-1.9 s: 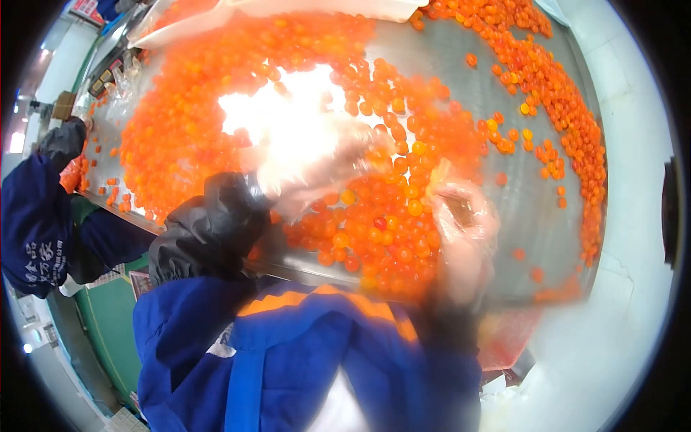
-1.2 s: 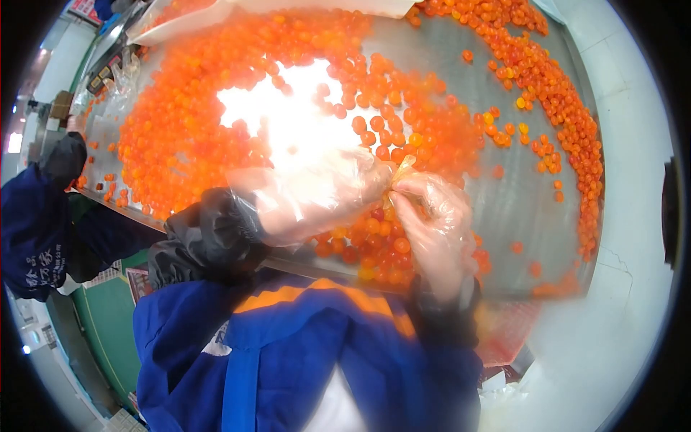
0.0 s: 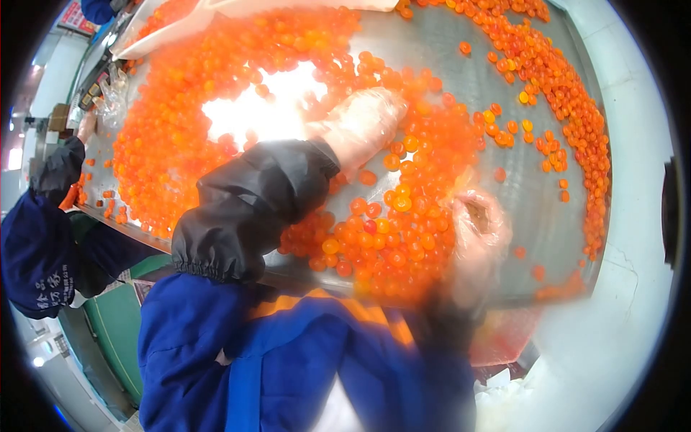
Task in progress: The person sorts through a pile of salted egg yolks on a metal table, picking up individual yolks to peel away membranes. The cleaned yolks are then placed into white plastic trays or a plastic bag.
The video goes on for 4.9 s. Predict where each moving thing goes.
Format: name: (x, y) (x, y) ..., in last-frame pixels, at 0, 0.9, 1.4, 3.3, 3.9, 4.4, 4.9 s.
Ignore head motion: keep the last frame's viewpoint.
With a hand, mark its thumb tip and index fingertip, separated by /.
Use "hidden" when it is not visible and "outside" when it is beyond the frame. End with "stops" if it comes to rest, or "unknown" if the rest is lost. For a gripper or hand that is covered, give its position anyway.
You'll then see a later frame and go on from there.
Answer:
left hand: (405, 108)/(402, 124) (325, 110)/(345, 108) (356, 134)/(361, 149) outside outside outside (278, 39)/(282, 73)
right hand: (452, 206)/(458, 196) (533, 342)/(538, 341) (500, 283)/(512, 268) (538, 295)/(547, 285) (531, 278)/(535, 268) (527, 283)/(532, 269) (524, 282)/(533, 274)

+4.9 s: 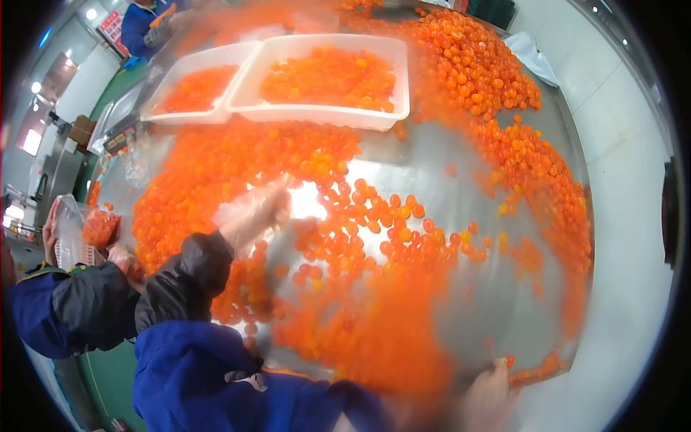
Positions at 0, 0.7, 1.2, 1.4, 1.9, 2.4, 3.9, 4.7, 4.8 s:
pile of orange salted egg yolks: (367, 292) (387, 294) (350, 301) (355, 308) (359, 297) (370, 300) (324, 294) (321, 292) (317, 301)
left hand: (286, 177)/(289, 208) (370, 355)/(387, 322) (274, 288)/(277, 261) (308, 350)/(326, 324) (311, 318)/(316, 284) (335, 299)/(339, 265) (314, 344)/(314, 284) (272, 262)/(271, 227) (289, 259)/(292, 228)
right hand: (489, 372)/(499, 364) (408, 329)/(433, 303) (458, 345)/(480, 324) (434, 374)/(459, 349) (439, 379)/(459, 357) (428, 376)/(439, 360) (331, 316)/(338, 294) (427, 241)/(438, 227) (394, 250)/(399, 231)

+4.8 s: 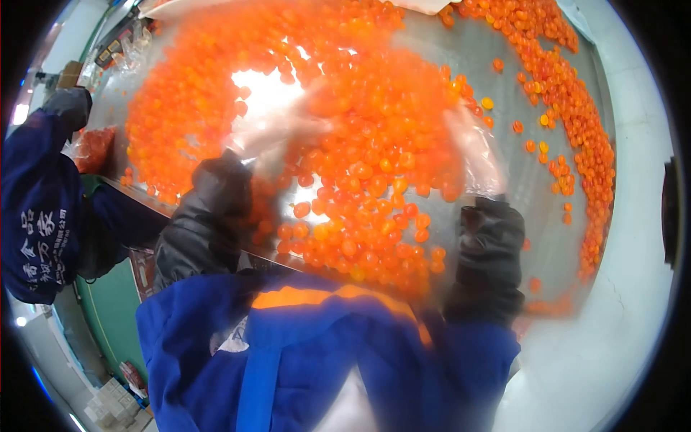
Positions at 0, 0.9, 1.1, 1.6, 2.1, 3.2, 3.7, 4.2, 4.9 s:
pile of orange salted egg yolks: (367, 162) (363, 186) (356, 193) (369, 211) (386, 200) stops
left hand: (326, 117)/(328, 85) (285, 101)/(300, 89) (295, 117)/(303, 108) (350, 157)/(350, 116) (229, 173)/(235, 149) (342, 232)/(354, 205) (367, 153)/(377, 156) (375, 168)/(375, 166) (391, 215)/(405, 207)
right hand: (452, 120)/(452, 105) (436, 156)/(434, 121) (390, 175)/(389, 142) (446, 192)/(461, 157) (482, 272)/(489, 258) (451, 215)/(446, 202) (452, 227)/(446, 215) (449, 227)/(452, 212) (408, 213)/(409, 203)

